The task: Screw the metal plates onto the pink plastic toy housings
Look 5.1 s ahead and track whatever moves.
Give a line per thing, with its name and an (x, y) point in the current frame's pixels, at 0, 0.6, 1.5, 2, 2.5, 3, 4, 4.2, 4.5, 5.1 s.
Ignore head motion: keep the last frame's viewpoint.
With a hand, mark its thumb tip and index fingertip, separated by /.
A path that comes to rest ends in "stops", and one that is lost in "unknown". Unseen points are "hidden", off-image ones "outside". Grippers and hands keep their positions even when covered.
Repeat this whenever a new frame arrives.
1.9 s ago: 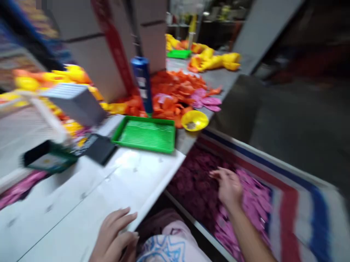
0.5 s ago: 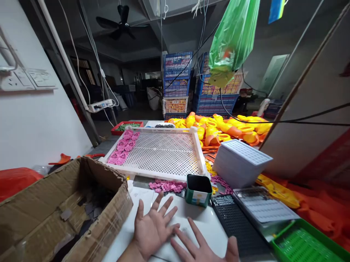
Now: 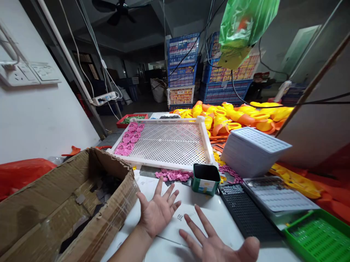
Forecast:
pink plastic toy housing: (127, 149) (127, 149) (127, 149) (127, 149) (129, 150) (152, 175) outside stops
left hand: (136, 192)/(162, 176) (144, 198)/(165, 186) (149, 187)/(167, 184) unknown
right hand: (257, 240)/(196, 209) (253, 231)/(199, 206) (134, 146)/(133, 149) (130, 147)/(133, 149) (133, 143)/(136, 145) (164, 168)/(165, 173) (210, 244)/(214, 257) (208, 242)/(213, 256) stops

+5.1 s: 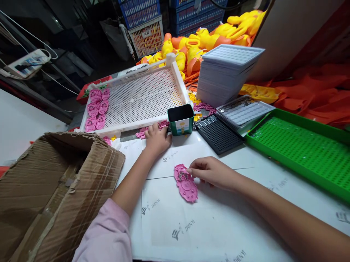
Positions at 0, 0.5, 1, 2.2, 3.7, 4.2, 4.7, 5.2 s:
small black metal plate: hidden hidden (161, 141) (160, 151) (193, 154) (189, 163) (183, 172) (183, 174)
left hand: (170, 136)/(167, 130) (169, 137)/(164, 129) (164, 143)/(163, 136) (156, 150)/(154, 148) (186, 181)/(180, 159) (183, 173)/(180, 164) stops
right hand: (184, 171)/(190, 177) (185, 170)/(190, 177) (184, 170)/(190, 176) (186, 167)/(189, 173) (194, 154)/(194, 148) (191, 166)/(192, 155) (187, 172)/(184, 171) (187, 178)/(180, 173)

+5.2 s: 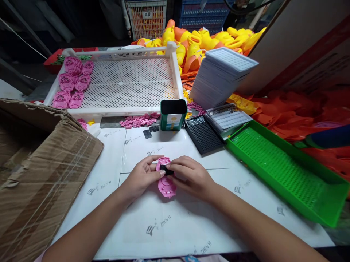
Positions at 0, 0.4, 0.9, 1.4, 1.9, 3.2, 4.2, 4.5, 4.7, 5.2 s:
right hand: (170, 175)/(164, 169) (171, 175)/(164, 166) (170, 176)/(166, 167) (169, 177)/(168, 167) (170, 177)/(166, 169) (168, 179)/(165, 169) (169, 180)/(166, 174) stops

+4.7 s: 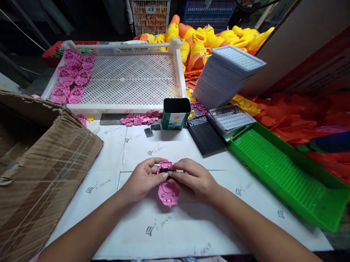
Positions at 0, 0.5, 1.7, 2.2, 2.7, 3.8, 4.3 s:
pink plastic toy housing: (168, 185) (167, 185) hidden (186, 180) (184, 185) stops
small black metal plate: (165, 172) (165, 173) hidden (187, 169) (185, 174) stops
blue electric screwdriver: (333, 143) (333, 143) (333, 143) (333, 143) (333, 143) outside outside
right hand: (172, 180)/(169, 176) (171, 181)/(169, 177) (186, 150)/(183, 144) (194, 144)/(189, 142) outside outside outside

